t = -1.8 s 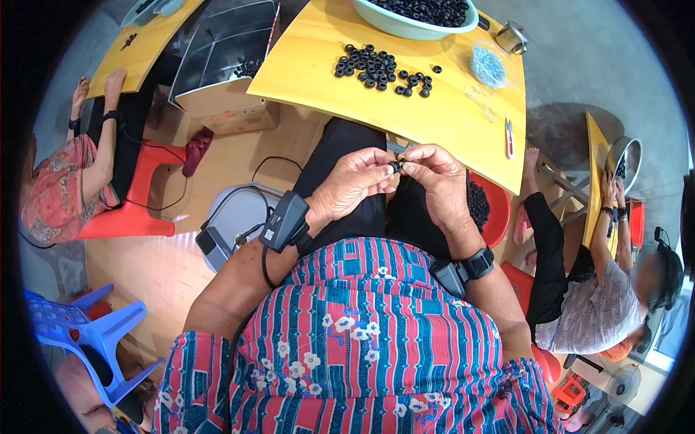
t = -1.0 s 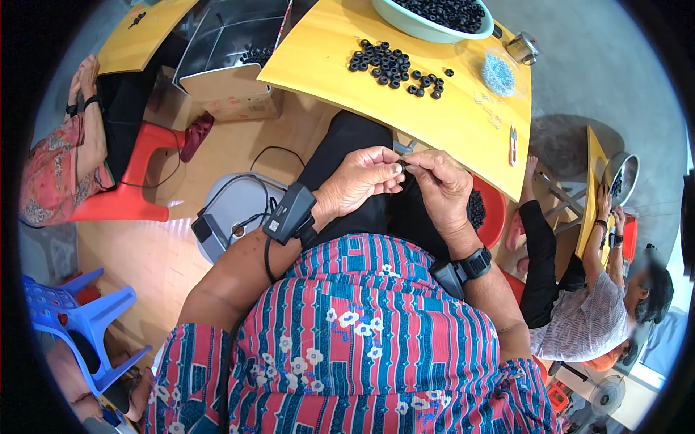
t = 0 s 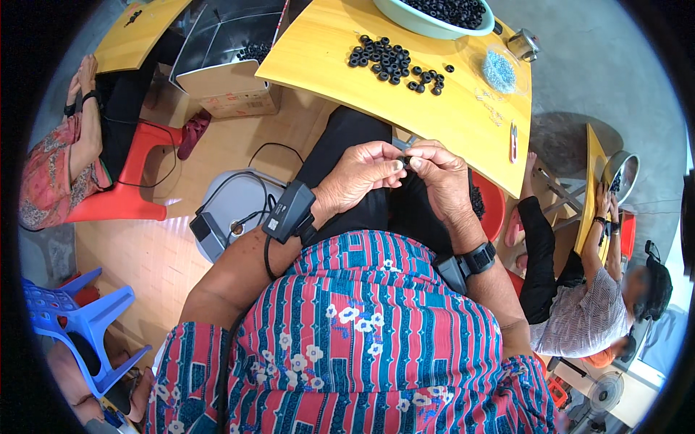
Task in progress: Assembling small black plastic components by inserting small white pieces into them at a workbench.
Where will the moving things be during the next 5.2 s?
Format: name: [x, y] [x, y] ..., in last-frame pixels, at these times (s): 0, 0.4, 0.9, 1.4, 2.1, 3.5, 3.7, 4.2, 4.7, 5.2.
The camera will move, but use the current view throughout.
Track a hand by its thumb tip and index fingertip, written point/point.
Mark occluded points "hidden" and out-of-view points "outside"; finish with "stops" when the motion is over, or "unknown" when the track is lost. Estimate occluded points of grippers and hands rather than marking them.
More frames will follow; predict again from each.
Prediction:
left hand: [397, 163]/[402, 159] [396, 162]/[402, 157] [397, 164]/[405, 157] [400, 170]/[404, 163] [397, 173]/[400, 166] [404, 175]/[409, 153] [398, 175]/[404, 158] [393, 171]/[401, 155] [394, 182]/[404, 168] [399, 193]/[411, 178]
right hand: [412, 164]/[411, 153] [411, 162]/[405, 153] [414, 159]/[408, 150] [418, 159]/[403, 170] [419, 164]/[402, 174] [403, 172]/[396, 164] [395, 171]/[387, 165] [525, 180]/[527, 172] [504, 211]/[508, 208] [476, 145]/[483, 129]

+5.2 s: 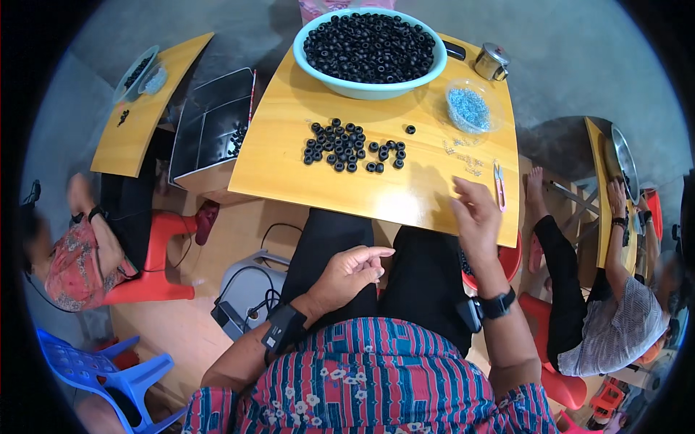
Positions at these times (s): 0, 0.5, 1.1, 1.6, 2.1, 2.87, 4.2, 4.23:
pile of black plastic rings: [349, 146] [352, 150] [337, 146] [329, 141] stops
left hand: [381, 272]/[392, 254] [351, 240]/[343, 190] [346, 189]/[329, 121] [345, 181]/[328, 127] [347, 174]/[325, 126] [345, 174]/[325, 129] [343, 182]/[328, 136] [343, 182]/[328, 136]
right hand: [454, 201]/[457, 182] [388, 184]/[415, 121] [344, 177]/[359, 115] [330, 171]/[339, 121] [383, 103]/[373, 89] [398, 93]/[381, 86] [375, 104]/[369, 74] [376, 103]/[369, 75]

